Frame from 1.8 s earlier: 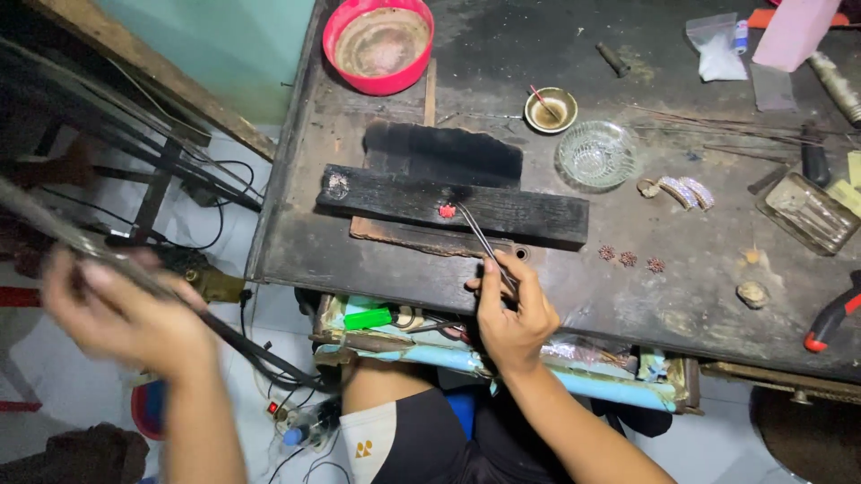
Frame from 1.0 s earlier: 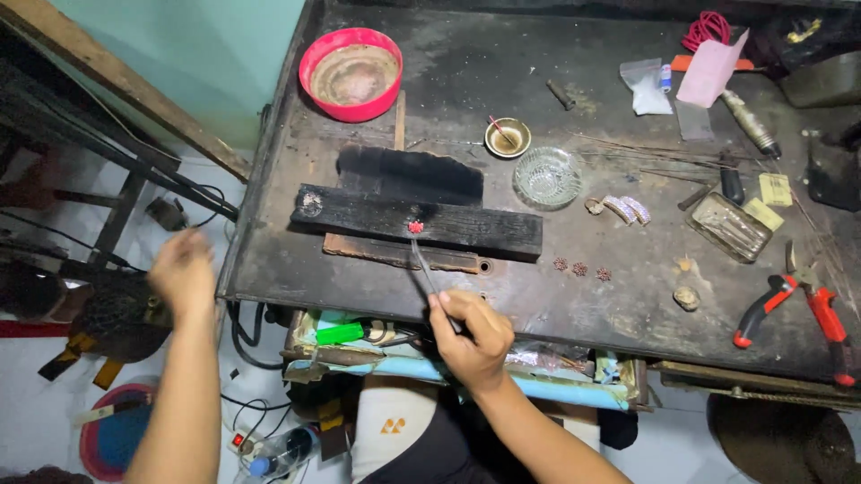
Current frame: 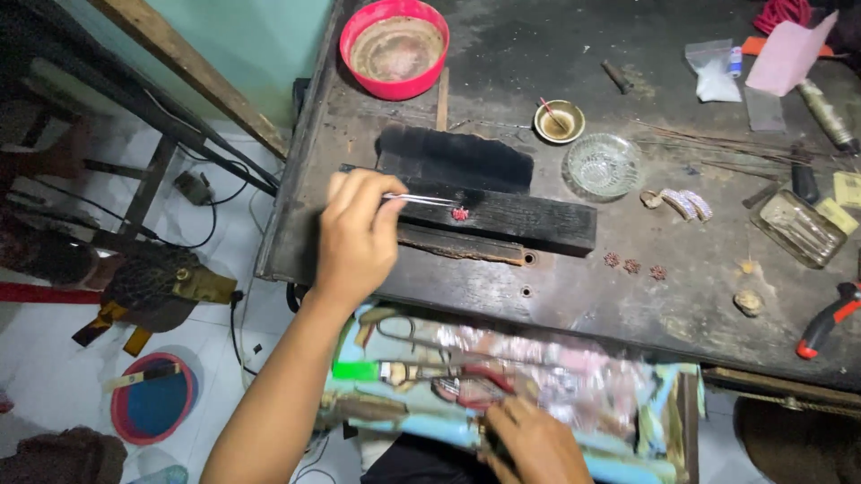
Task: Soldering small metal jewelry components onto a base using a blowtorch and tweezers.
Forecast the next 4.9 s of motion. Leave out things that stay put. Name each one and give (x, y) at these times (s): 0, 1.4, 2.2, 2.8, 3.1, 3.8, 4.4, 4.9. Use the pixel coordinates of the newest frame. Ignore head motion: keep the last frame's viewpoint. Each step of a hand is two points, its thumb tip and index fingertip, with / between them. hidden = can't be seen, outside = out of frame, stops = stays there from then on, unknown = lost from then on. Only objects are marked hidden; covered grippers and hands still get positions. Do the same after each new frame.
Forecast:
left hand: (388, 199)/(396, 200) (419, 198)/(424, 194) (410, 198)/(417, 196) (395, 198)/(403, 199) (405, 196)/(411, 200) stops
right hand: (486, 455)/(487, 417) (500, 435)/(474, 421) (484, 440)/(475, 421) (489, 436)/(477, 420) (481, 438)/(479, 417) stops

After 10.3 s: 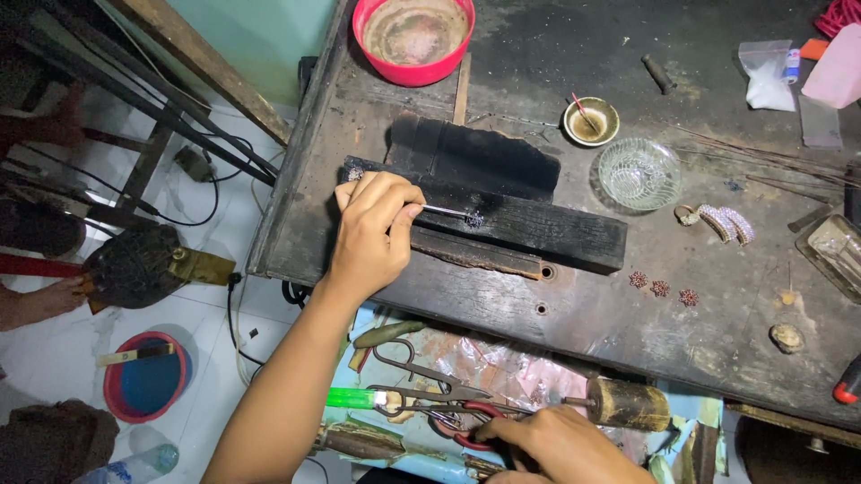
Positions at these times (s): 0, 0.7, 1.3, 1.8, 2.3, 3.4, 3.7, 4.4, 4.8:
metal tweezers: (430, 207) (431, 206) (423, 191) (445, 236) (488, 295) (485, 321) (487, 322) (463, 305) (407, 213)
round patterned glass dish: (638, 175) (638, 175) (638, 175) (642, 174) (636, 241) (540, 313) (541, 313) (542, 316) (637, 277)
left hand: (408, 206)/(421, 213) (412, 204)/(422, 210) (407, 203)/(408, 196) (440, 242)/(437, 238) (495, 299)/(488, 295) (500, 322)/(498, 317) (502, 322)/(499, 317) (482, 305)/(483, 302) (422, 212)/(416, 214)
right hand: (480, 479)/(483, 440) (482, 478)/(483, 440) (567, 364)/(575, 331) (624, 214)/(674, 122) (606, 291)/(690, 166) (521, 356)/(578, 273) (521, 356)/(578, 273) (523, 363)/(577, 277) (610, 325)/(691, 219)

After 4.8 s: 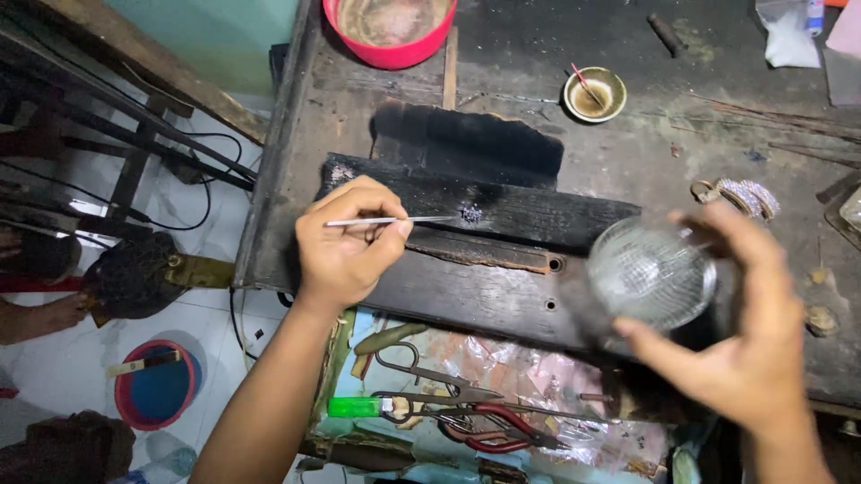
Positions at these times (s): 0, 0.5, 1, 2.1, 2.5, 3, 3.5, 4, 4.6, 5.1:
metal tweezers: (390, 221) (257, 201) (322, 214) (326, 212) (327, 211) (332, 212) (336, 212) (335, 212) (336, 212) (389, 220)
round patterned glass dish: (651, 274) (688, 199) (680, 165) (670, 169) stops
left hand: (407, 218)/(401, 221) (267, 195)/(264, 195) (335, 209)/(334, 211) (338, 207)/(337, 211) (339, 207)/(338, 209) (344, 209)/(342, 211) (346, 209)/(346, 211) (344, 209)/(344, 211) (346, 208)/(343, 209) (406, 217)/(402, 216)
right hand: (623, 328)/(712, 208) (661, 239)/(737, 138) (655, 194)/(723, 106) (645, 199)/(708, 111) (646, 200)/(709, 114) (648, 201)/(709, 110) (649, 201)/(710, 109) (649, 201)/(710, 112) (648, 202)/(710, 110) (633, 232)/(654, 213)

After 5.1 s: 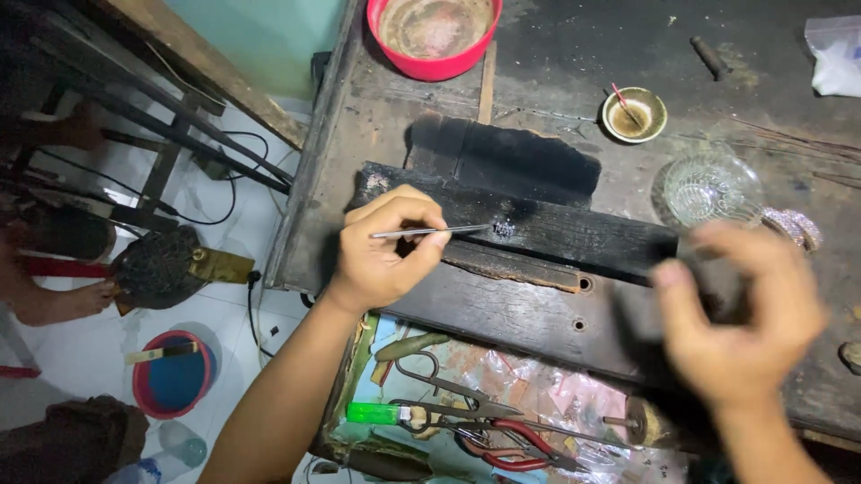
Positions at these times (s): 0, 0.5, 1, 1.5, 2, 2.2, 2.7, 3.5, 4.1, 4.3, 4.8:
metal blowtorch with hose: (320, 70) (320, 70) (320, 70) (320, 70) (320, 70) (320, 70) (320, 70) (320, 70) (231, 154) (191, 192) outside
metal tweezers: (428, 231) (441, 235) (444, 236) (446, 237) (447, 237) (447, 237) (446, 236) (496, 316) stops
wooden tool drawer with blue lining: (531, 414) (531, 414) (531, 414) (531, 414) (531, 414) (531, 414) (531, 414) (548, 424) (550, 394) stops
left hand: (445, 229)/(440, 228) (463, 230)/(457, 228) (465, 232)/(461, 229) (466, 232)/(462, 229) (467, 233)/(463, 229) (466, 232)/(463, 228) (466, 232)/(460, 228) (320, 292)/(325, 280) (269, 172)/(284, 172) (208, 190)/(214, 196) (309, 472)/(319, 446)
right hand: (675, 258)/(699, 240) (462, 359)/(454, 307) (466, 359)/(454, 323) (465, 357)/(455, 325) (465, 356)/(455, 324) (465, 356)/(455, 324) (466, 356)/(455, 323) outside/(496, 476) (490, 432)/(528, 426) (493, 451)/(526, 436) outside

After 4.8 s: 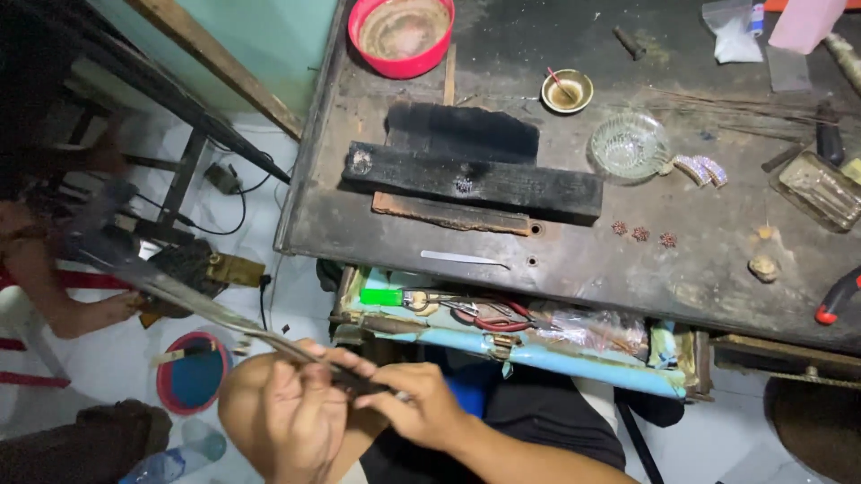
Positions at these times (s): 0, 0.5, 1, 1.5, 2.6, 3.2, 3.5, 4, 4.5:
metal blowtorch with hose: (235, 327) (464, 267) (514, 303) (496, 311) (394, 278) (410, 285) stops
metal tweezers: (464, 258) (464, 258) (464, 258) (464, 258) (464, 258) (490, 276) (555, 239) (525, 212) (509, 211)
green lighter: (383, 296) (394, 297) (387, 287) (458, 263) (401, 290) stops
left hand: (315, 370)/(322, 352) (397, 299)/(399, 292) (382, 282)/(398, 279) (451, 227)/(459, 278) (389, 331)/(385, 304) (402, 328)/(405, 310) (406, 326)/(403, 311) stops
right hand: (356, 403)/(365, 392) (460, 338)/(443, 342) (493, 365)/(524, 311) (476, 385)/(499, 334) (445, 330)/(446, 284) (464, 299)/(464, 302) (549, 249)/(553, 247) (525, 221)/(533, 210) (515, 222)/(516, 219)

